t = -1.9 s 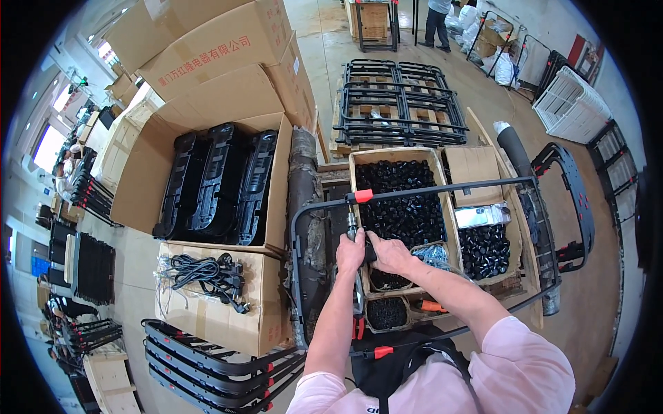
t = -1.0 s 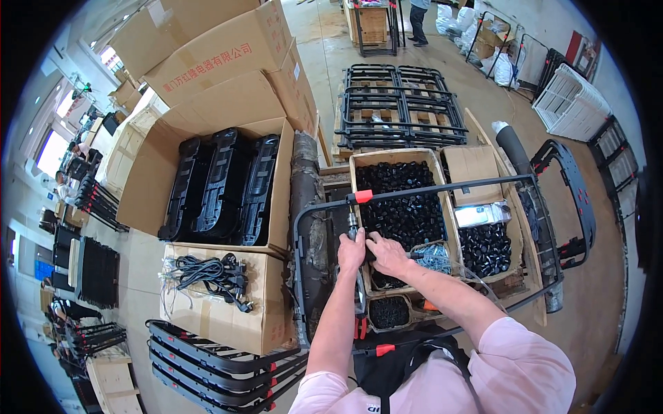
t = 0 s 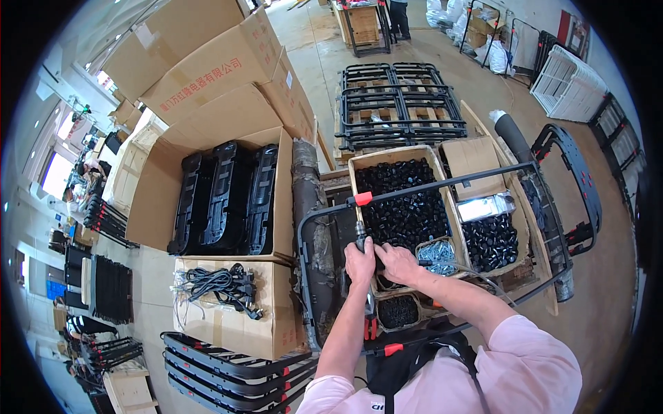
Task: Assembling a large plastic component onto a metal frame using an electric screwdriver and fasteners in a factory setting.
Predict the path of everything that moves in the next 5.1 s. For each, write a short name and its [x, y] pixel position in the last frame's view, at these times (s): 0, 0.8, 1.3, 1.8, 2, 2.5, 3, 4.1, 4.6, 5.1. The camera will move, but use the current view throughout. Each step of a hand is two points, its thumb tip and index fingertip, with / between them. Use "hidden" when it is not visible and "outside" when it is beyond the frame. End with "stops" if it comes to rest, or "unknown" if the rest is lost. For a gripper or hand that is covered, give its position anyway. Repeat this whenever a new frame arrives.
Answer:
black pneumatic drill: [363, 243] [370, 244] [371, 240] [370, 236] [370, 234] [369, 234] [372, 236] [382, 378] [383, 373] [381, 368]
left hand: [368, 238]/[357, 248] [377, 239]/[363, 247] [378, 234]/[363, 242] [377, 230]/[362, 238] [377, 228]/[361, 235] [378, 229]/[362, 235] [380, 233]/[363, 239] [391, 371]/[388, 376] [389, 369]/[387, 372] [388, 364]/[383, 369]
right hand: [384, 270]/[376, 246] [391, 267]/[388, 245] [391, 266]/[389, 240] [390, 261]/[387, 233] [390, 260]/[387, 231] [388, 260]/[386, 244] [389, 263]/[388, 248] [409, 391]/[400, 374] [402, 391]/[398, 374] [397, 389]/[399, 371]

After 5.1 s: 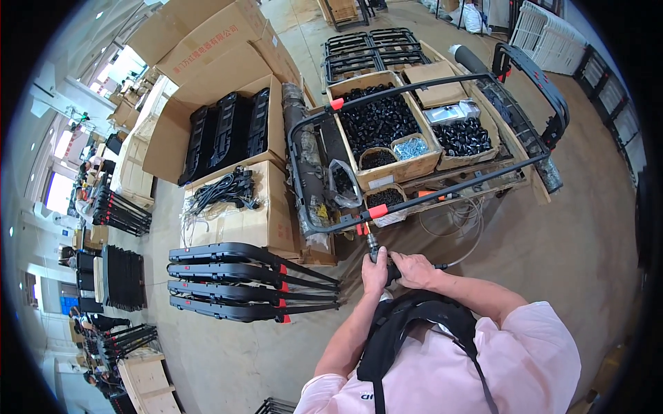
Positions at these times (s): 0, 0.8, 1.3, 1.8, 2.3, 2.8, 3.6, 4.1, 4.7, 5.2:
black pneumatic drill: [377, 256] [375, 251] [374, 256] [383, 262] [387, 256] [385, 250] [385, 247] [389, 252] [428, 260] [491, 187]
left hand: [382, 248]/[380, 260] [382, 243]/[378, 253] [382, 249]/[378, 258] [389, 255]/[385, 265] [394, 248]/[391, 258] [394, 244]/[389, 253] [393, 240]/[389, 250] [396, 247]/[391, 255] [423, 258]/[416, 260] [458, 163]/[456, 162]
right hand: [397, 281]/[396, 257] [398, 276]/[394, 260] [398, 280]/[394, 266] [405, 286]/[400, 268] [407, 281]/[404, 256] [407, 277]/[405, 251] [408, 271]/[404, 256] [411, 275]/[407, 262] [439, 280]/[438, 259] [492, 199]/[498, 186]

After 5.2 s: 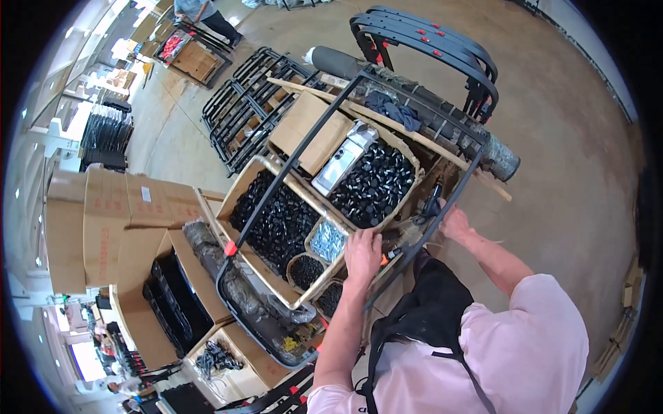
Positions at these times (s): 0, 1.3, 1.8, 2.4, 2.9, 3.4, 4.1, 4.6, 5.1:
black screw-in foot: hidden [338, 124] [341, 82] [344, 82] stops
black screw-in foot: hidden [388, 180] [408, 169] [469, 160] [489, 154] stops
left hand: [378, 238]/[375, 233] [347, 122]/[344, 119] [346, 83]/[344, 77] [350, 82]/[347, 73] [350, 79]/[353, 74] [352, 80]/[353, 76] [352, 78]/[351, 73] stops
right hand: [439, 222]/[440, 201] [398, 187]/[398, 186] [408, 176]/[399, 172] [466, 168]/[463, 155] [492, 162]/[489, 149] [484, 159]/[488, 151] [481, 162]/[493, 150] [492, 163]/[498, 155] [497, 162]/[499, 158]

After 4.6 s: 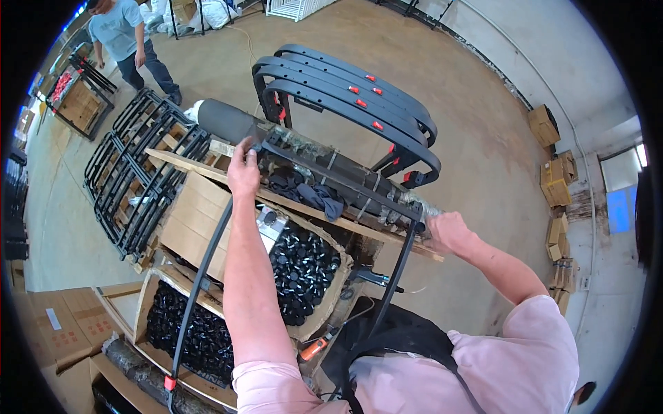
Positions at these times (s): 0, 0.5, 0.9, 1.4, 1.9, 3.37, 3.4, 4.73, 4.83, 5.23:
black screw-in foot: [248, 155] [252, 152] [253, 152] [260, 150] [267, 145] hidden hidden hidden hidden hidden
left hand: [257, 148]/[253, 138] [258, 145]/[254, 135] [262, 149]/[255, 140] [269, 148]/[261, 138] [278, 145]/[249, 124] [265, 148]/[258, 145] [265, 150]/[255, 146] outside outside outside
right hand: [429, 236]/[435, 226] [434, 233]/[436, 228] [433, 231]/[434, 227] [439, 234]/[440, 231] [426, 236]/[433, 229] [417, 235]/[432, 230] [416, 237]/[430, 229] [427, 201]/[419, 189] [344, 261]/[340, 248] [407, 214]/[406, 211]

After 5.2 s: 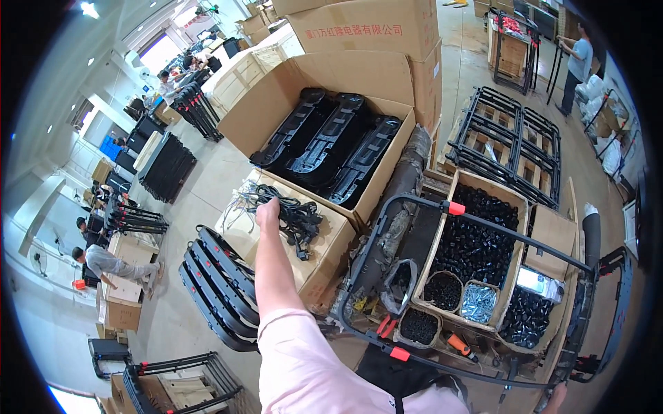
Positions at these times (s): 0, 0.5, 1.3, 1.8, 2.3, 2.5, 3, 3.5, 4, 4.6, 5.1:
black power cord with colored wire ends: [268, 201] [241, 212] [459, 357] [469, 352] [394, 400] [362, 408] [357, 391] [379, 361] [377, 357] [372, 354] [366, 355]
left hand: [274, 202]/[270, 209] [245, 210]/[252, 213] [446, 374]/[446, 380] [439, 394]/[433, 402] [296, 388]/[288, 376] [283, 369]/[278, 349] [321, 360]/[338, 361] [362, 339]/[371, 339] [366, 332]/[372, 333] stops
right hand: [556, 385]/[552, 386] [567, 379]/[566, 383] [496, 329]/[483, 335] [543, 269]/[536, 277] [399, 390]/[392, 396] [364, 404]/[364, 413] [365, 395]/[368, 404] [382, 367]/[381, 374] [381, 360]/[378, 368] [375, 359]/[371, 366] [366, 360]/[364, 360]

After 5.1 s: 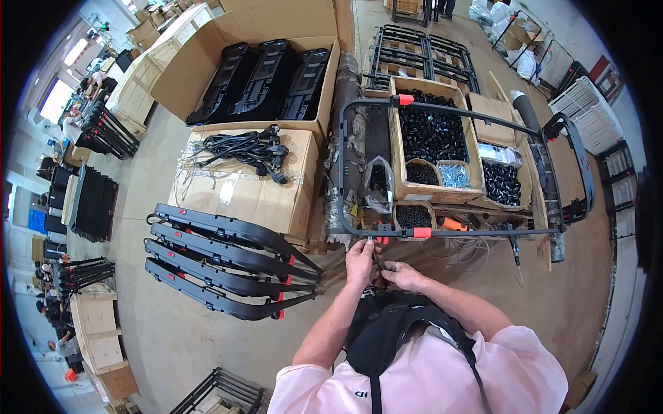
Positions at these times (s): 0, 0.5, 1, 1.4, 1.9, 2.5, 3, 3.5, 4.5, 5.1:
black power cord with colored wire ends: [379, 266] [379, 265] [371, 259] [367, 262] [368, 250] [358, 221] [360, 224] [361, 226] [363, 226] [360, 218]
left hand: [370, 242]/[376, 242] [372, 240]/[377, 245] [371, 274]/[371, 272] [367, 274]/[370, 276] [367, 269]/[367, 270] [361, 249]/[366, 250] [367, 247]/[370, 250] [370, 246]/[370, 243] [372, 247]/[373, 247] [370, 245]/[372, 249]
right hand: [381, 272]/[378, 275] [381, 270]/[379, 274] [373, 250]/[366, 255] [377, 216]/[384, 215] [383, 187]/[379, 194] [356, 191]/[355, 197] [353, 199]/[356, 204] [384, 182]/[384, 182] [375, 191]/[375, 186] [373, 191]/[377, 196]

